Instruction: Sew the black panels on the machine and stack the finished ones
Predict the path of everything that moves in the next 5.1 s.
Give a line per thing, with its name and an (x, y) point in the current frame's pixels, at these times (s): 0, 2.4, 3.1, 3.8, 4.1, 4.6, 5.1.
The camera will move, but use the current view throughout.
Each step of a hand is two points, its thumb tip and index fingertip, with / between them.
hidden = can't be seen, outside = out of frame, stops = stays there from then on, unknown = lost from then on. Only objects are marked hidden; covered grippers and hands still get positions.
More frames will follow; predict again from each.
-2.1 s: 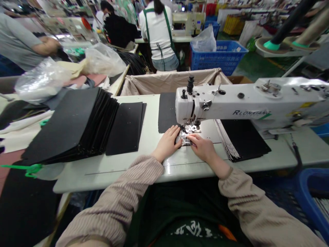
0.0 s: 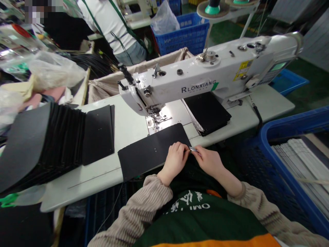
black panel with beige backing: (153, 151) (95, 135) stops
black panel with beige backing: (207, 110) hidden (165, 160) (154, 157) stops
small thread snips: (194, 151) hidden (156, 187) (161, 133) stops
left hand: (188, 151)/(188, 152) (44, 166)/(40, 154) (168, 152)/(171, 138) (152, 139)/(152, 128) stops

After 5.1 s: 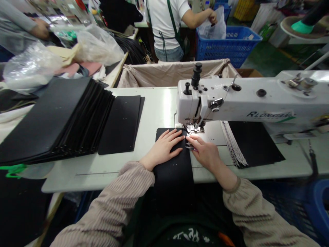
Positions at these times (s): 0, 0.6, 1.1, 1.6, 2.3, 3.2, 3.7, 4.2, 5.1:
black panel with beige backing: (174, 166) (172, 156) (173, 142) (173, 131) (171, 119) (170, 109) (169, 108) (171, 109) (152, 175)
small thread snips: (191, 147) (191, 147) (191, 146) (191, 147) (189, 146) (190, 146) (190, 146) (191, 146) (216, 156)
left hand: (181, 150)/(186, 138) (181, 148)/(186, 140) (180, 148)/(186, 140) (179, 147)/(185, 140) (179, 146)/(185, 139) (180, 140)/(183, 130) (179, 137)/(184, 129) (178, 136)/(181, 124) (163, 192)/(166, 189)
right hand: (193, 148)/(187, 138) (193, 147)/(187, 138) (193, 148)/(187, 138) (193, 148)/(187, 138) (194, 148)/(188, 138) (195, 148)/(188, 138) (195, 148)/(188, 139) (195, 147)/(189, 138) (211, 156)/(205, 147)

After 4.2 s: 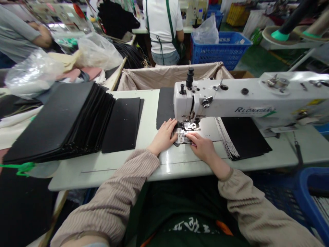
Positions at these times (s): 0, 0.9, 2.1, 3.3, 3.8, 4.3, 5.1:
black panel with beige backing: (169, 108) (152, 167) (166, 159) (172, 188) (177, 181) (155, 158) (122, 123)
small thread snips: (189, 142) (211, 149) (209, 171) (229, 159) (229, 156) (239, 158) (254, 160)
left hand: (176, 134)/(179, 122) (163, 184)/(166, 182) (203, 172)/(203, 172) (120, 179)/(118, 176) (107, 180)/(114, 174) unknown
right hand: (192, 143)/(186, 135) (206, 149)/(201, 142) (211, 175)/(212, 177) (217, 161)/(215, 158) (215, 158)/(215, 155) unknown

